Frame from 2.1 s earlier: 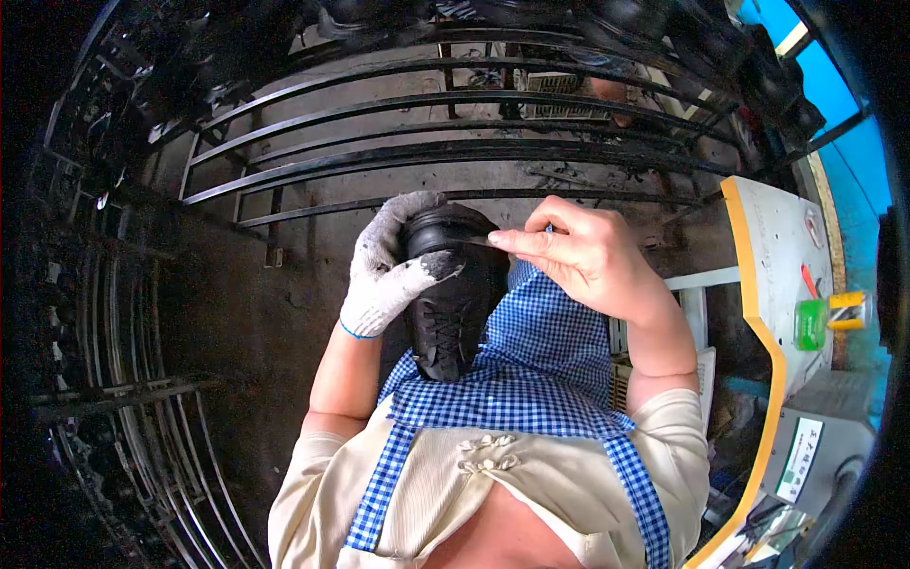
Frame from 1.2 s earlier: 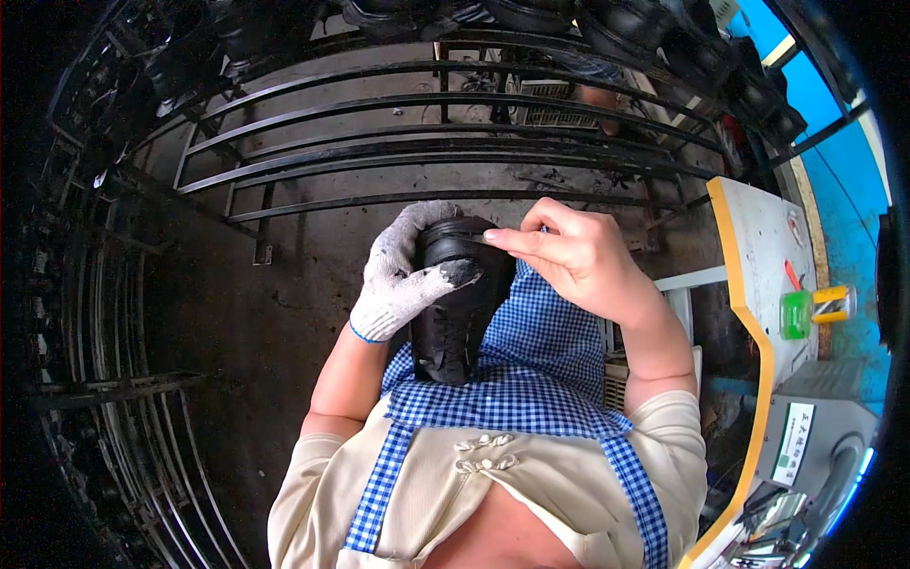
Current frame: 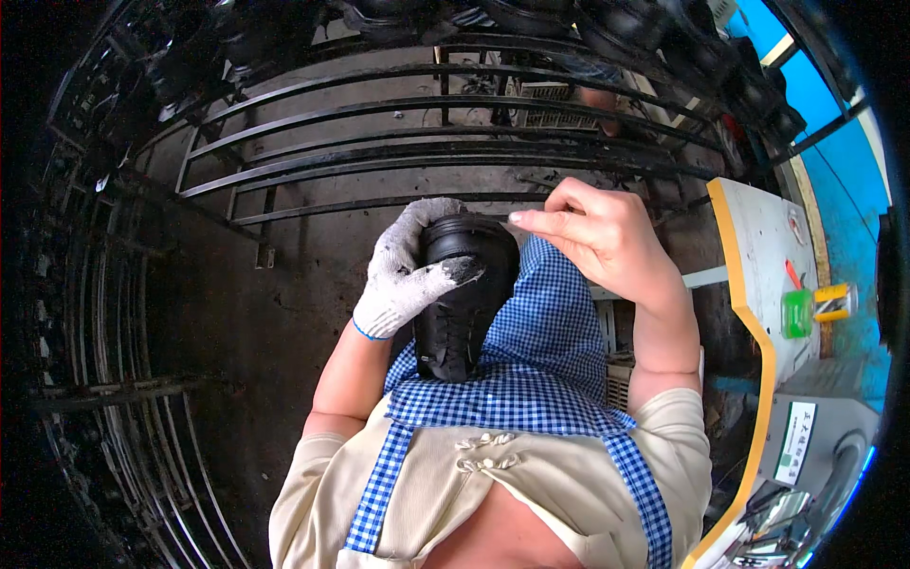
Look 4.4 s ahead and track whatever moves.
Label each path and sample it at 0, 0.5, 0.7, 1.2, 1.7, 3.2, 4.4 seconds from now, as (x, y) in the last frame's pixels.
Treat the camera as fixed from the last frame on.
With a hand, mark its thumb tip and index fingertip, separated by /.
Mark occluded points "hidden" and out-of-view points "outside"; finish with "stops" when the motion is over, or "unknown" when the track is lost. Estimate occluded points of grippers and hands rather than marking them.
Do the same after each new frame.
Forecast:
right hand: (542, 235)/(521, 220) (550, 241)/(530, 227) (544, 246)/(524, 233) (538, 244)/(517, 230) (530, 233)/(507, 214) (464, 262)/(466, 216) (571, 278)/(575, 280)

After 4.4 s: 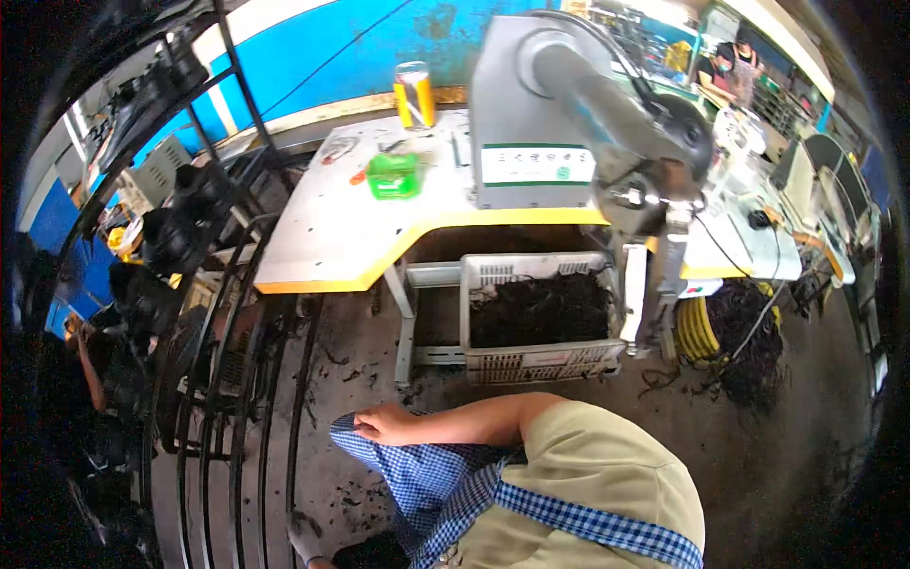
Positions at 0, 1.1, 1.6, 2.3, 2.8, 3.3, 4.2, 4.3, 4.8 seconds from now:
left hand: (301, 518)/(299, 510) (317, 506)/(314, 503) (292, 520)/(284, 510) (349, 530)/(332, 514) (342, 517)/(331, 504) outside/(226, 550) unknown
right hand: (356, 430)/(362, 423) (364, 420)/(366, 413) (365, 426)/(365, 418) (371, 460)/(371, 455) (371, 463)/(375, 456) (415, 411)/(418, 405) (352, 525)/(367, 526) (331, 540)/(355, 539) (258, 542)/(277, 545)

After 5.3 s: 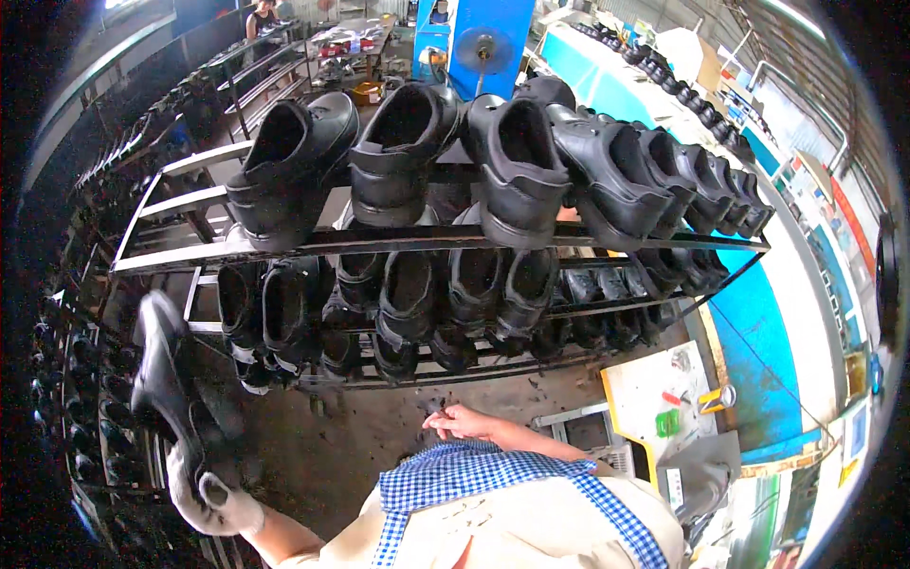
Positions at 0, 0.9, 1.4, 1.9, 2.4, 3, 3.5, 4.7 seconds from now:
black leather shoe: (173, 391) (381, 435) (391, 439) (360, 421) (333, 437) (382, 463) (382, 458) (373, 481)
left hand: (196, 478)/(174, 455) (361, 433)/(364, 424) (374, 429)/(373, 427) (293, 416)/(281, 394) (302, 420)/(276, 387) (389, 446)/(372, 398) (391, 441)/(373, 394) (385, 462)/(364, 417)
right hand: (431, 422)/(424, 427) (394, 459)/(388, 405) (391, 462)/(400, 415) (398, 445)/(416, 395) (432, 435)/(426, 417) (426, 428)/(397, 424) (437, 423)/(409, 419) (425, 425)/(396, 427)

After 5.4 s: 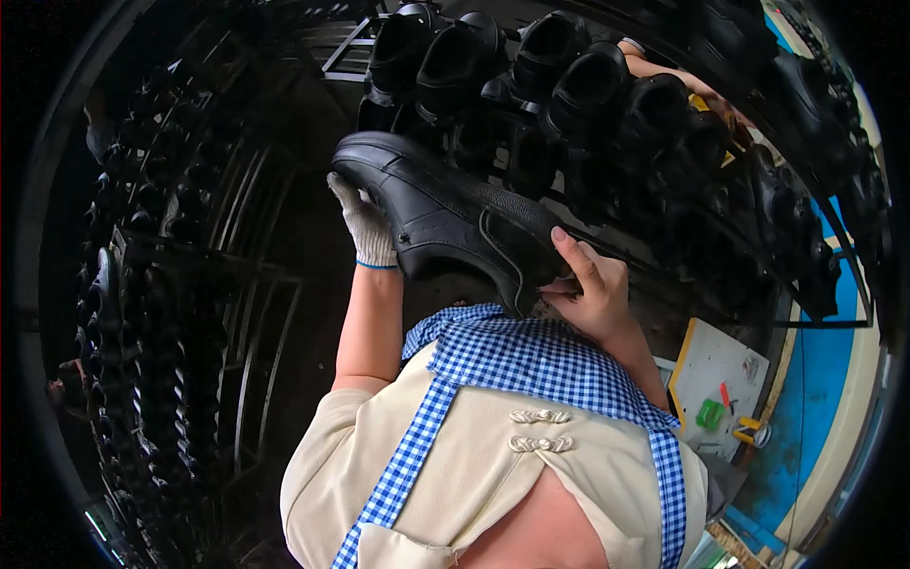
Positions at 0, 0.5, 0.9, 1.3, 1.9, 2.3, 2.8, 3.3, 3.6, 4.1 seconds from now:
small trimming knife: (557, 286) (584, 202) hidden hidden hidden (533, 113) hidden hidden hidden hidden
black leather shoe: (452, 220) (463, 200) (450, 233) (439, 228) outside outside outside outside outside hidden
black leather shoe: outside outside outside outside outside outside outside (528, 217) (530, 223) (493, 231)
left hand: (325, 179)/(374, 151) (336, 178)/(368, 167) (369, 192)/(379, 171) (365, 184)/(365, 158) outside outside (590, 154)/(663, 121) (510, 173)/(477, 102) (525, 203)/(496, 123) (503, 206)/(491, 135)
right hand: (537, 291)/(555, 229) (554, 243)/(545, 205) (499, 302)/(508, 223) (493, 314)/(513, 231) (425, 13)/outside (494, 110)/(501, 71) (619, 109)/(539, 93) (552, 242)/(514, 235) (549, 253)/(529, 236) (618, 227)/(613, 191)

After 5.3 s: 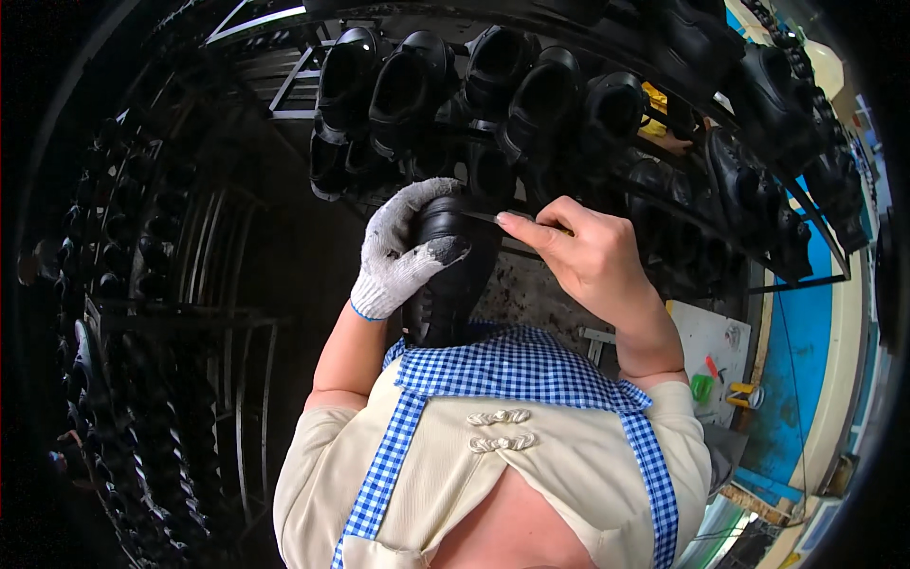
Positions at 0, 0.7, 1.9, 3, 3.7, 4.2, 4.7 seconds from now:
small trimming knife: (486, 218) (477, 213) (575, 200) outside (536, 314) (549, 191) (529, 202)
black leather shoe: (452, 270) (449, 272) (443, 188) outside stops
black leather shoe: hidden hidden hidden outside (470, 188) (477, 243) (480, 259)
left hand: (464, 253)/(448, 187) (459, 250)/(445, 189) (306, 184)/(336, 169) (438, 215)/(446, 193) (426, 115)/(424, 90) (484, 210)/(485, 151) (490, 238)/(485, 169)
right hand: (538, 239)/(506, 219) (530, 233)/(494, 213) (524, 240)/(520, 195) outside (524, 327)/(520, 301) (569, 223)/(561, 175) (577, 229)/(544, 197)

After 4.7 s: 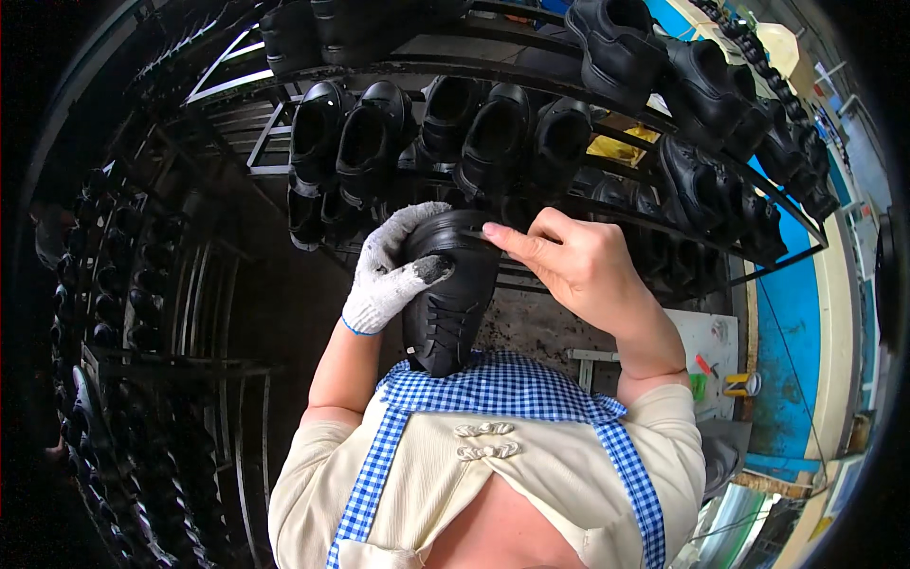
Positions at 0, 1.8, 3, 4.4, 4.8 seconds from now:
small trimming knife: (478, 233) (487, 231) (447, 208) (579, 226) (657, 255)
black leather shoe: (449, 290) (445, 289) (436, 289) (454, 219) (578, 81)
left hand: (448, 268)/(441, 208) (443, 268)/(436, 211) (427, 258)/(419, 211) (346, 234)/(365, 210) (384, 246)/(407, 218)
right hand: (526, 251)/(490, 227) (540, 246)/(510, 225) (484, 229)/(461, 203) (519, 274)/(537, 199) (545, 200)/(662, 148)

